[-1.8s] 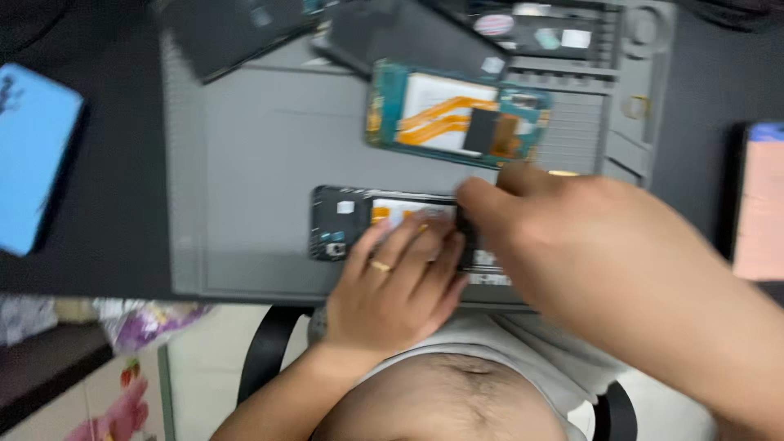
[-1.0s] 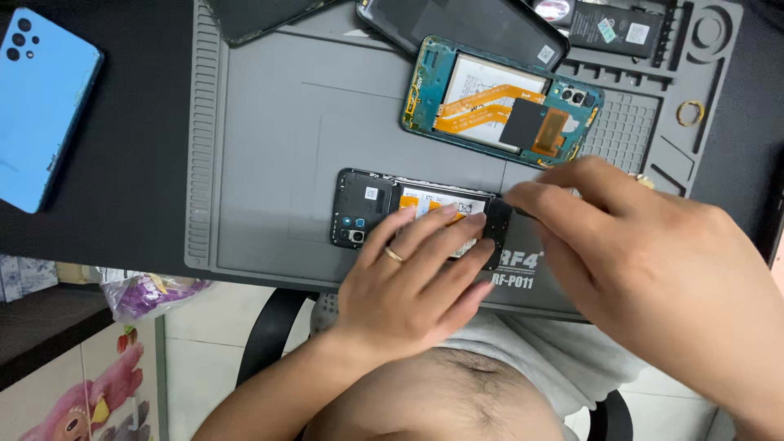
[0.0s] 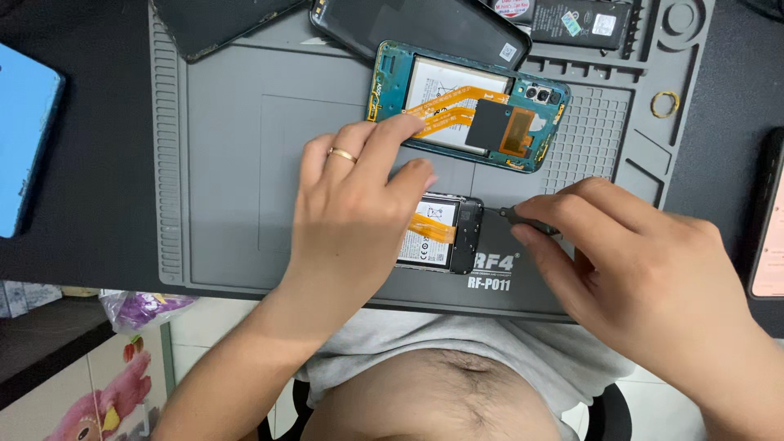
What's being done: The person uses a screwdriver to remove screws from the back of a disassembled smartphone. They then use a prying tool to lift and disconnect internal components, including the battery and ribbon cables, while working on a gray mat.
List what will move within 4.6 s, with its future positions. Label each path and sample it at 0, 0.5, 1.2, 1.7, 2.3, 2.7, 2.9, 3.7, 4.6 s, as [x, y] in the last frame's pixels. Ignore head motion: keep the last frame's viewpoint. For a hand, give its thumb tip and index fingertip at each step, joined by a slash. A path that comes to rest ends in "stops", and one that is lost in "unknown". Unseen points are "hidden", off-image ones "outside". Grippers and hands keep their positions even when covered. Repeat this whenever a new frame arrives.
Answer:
dark precision screwdriver with silver cap: [529, 222] [515, 221] [494, 219] [490, 248] [486, 246] [489, 257] [494, 252] [494, 254] [472, 242]
left hand: [418, 161]/[404, 187] [405, 226]/[425, 211] [458, 277]/[452, 248] [419, 219]/[421, 223] [391, 156]/[375, 181] [364, 166]/[386, 183] [363, 163]/[392, 176] [367, 187]/[394, 179] [439, 276]/[446, 260]
right hand: [529, 229]/[528, 218] [529, 235]/[525, 232] [516, 235]/[503, 212] [510, 265]/[514, 253] [474, 255]/[529, 264] [523, 274]/[460, 246] [521, 264]/[466, 244] [519, 261]/[468, 244] [522, 261]/[477, 226]

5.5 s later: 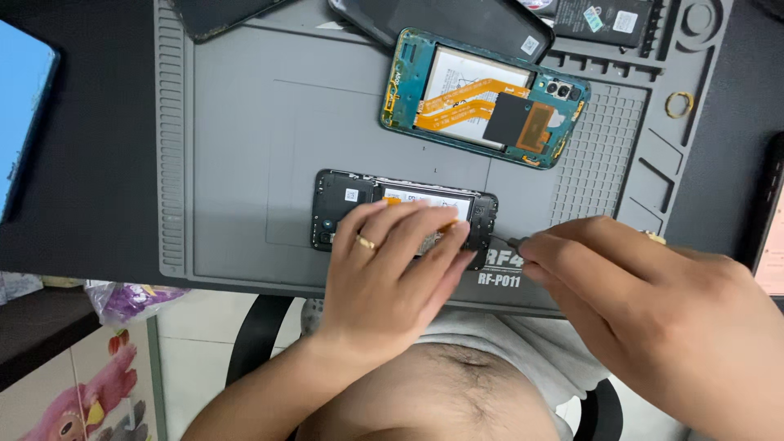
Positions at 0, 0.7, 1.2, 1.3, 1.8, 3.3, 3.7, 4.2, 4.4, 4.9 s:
dark precision screwdriver with silver cap: [517, 245] [572, 236] [551, 248] [548, 247] [529, 241] [494, 232] [531, 240] [555, 248] [563, 232] [581, 241]
left hand: [465, 244]/[461, 233] [472, 239]/[463, 222] [469, 235]/[462, 220] [470, 235]/[463, 223] [471, 235]/[461, 223] [475, 243]/[464, 223] [475, 237]/[461, 224] [476, 238]/[465, 223] [478, 239]/[466, 222] [482, 238]/[472, 220]
right hand: [543, 266]/[533, 249] [510, 246]/[512, 227] [481, 238]/[538, 257] [475, 234]/[539, 258] [501, 215]/[503, 214] [522, 243]/[512, 226] [525, 238]/[529, 229] [508, 255]/[513, 230] [529, 235]/[533, 215] [556, 241]/[549, 225]

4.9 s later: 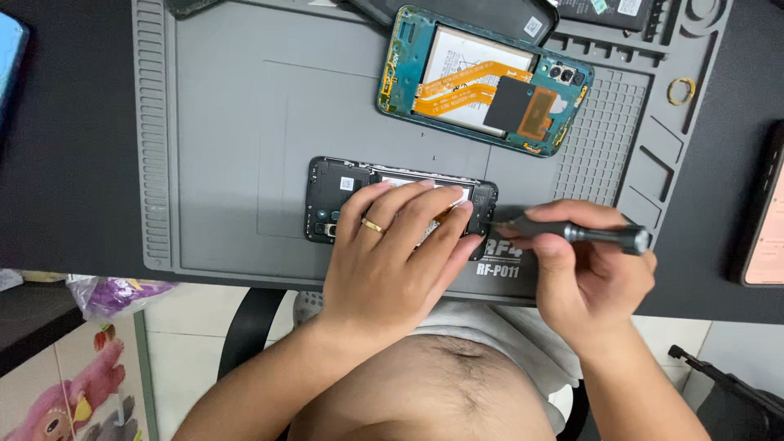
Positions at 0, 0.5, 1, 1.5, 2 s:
dark precision screwdriver with silver cap: [573, 233] [562, 235] [563, 239] [609, 242] [597, 227]
left hand: [473, 230]/[464, 211] [474, 229]/[466, 211] [473, 231]/[466, 211] [421, 200]/[446, 196] [390, 154]/[391, 149]
right hand: [549, 233]/[541, 216] [537, 232]/[533, 215] [538, 241]/[535, 218] [596, 249]/[575, 226] [570, 223]/[560, 211]

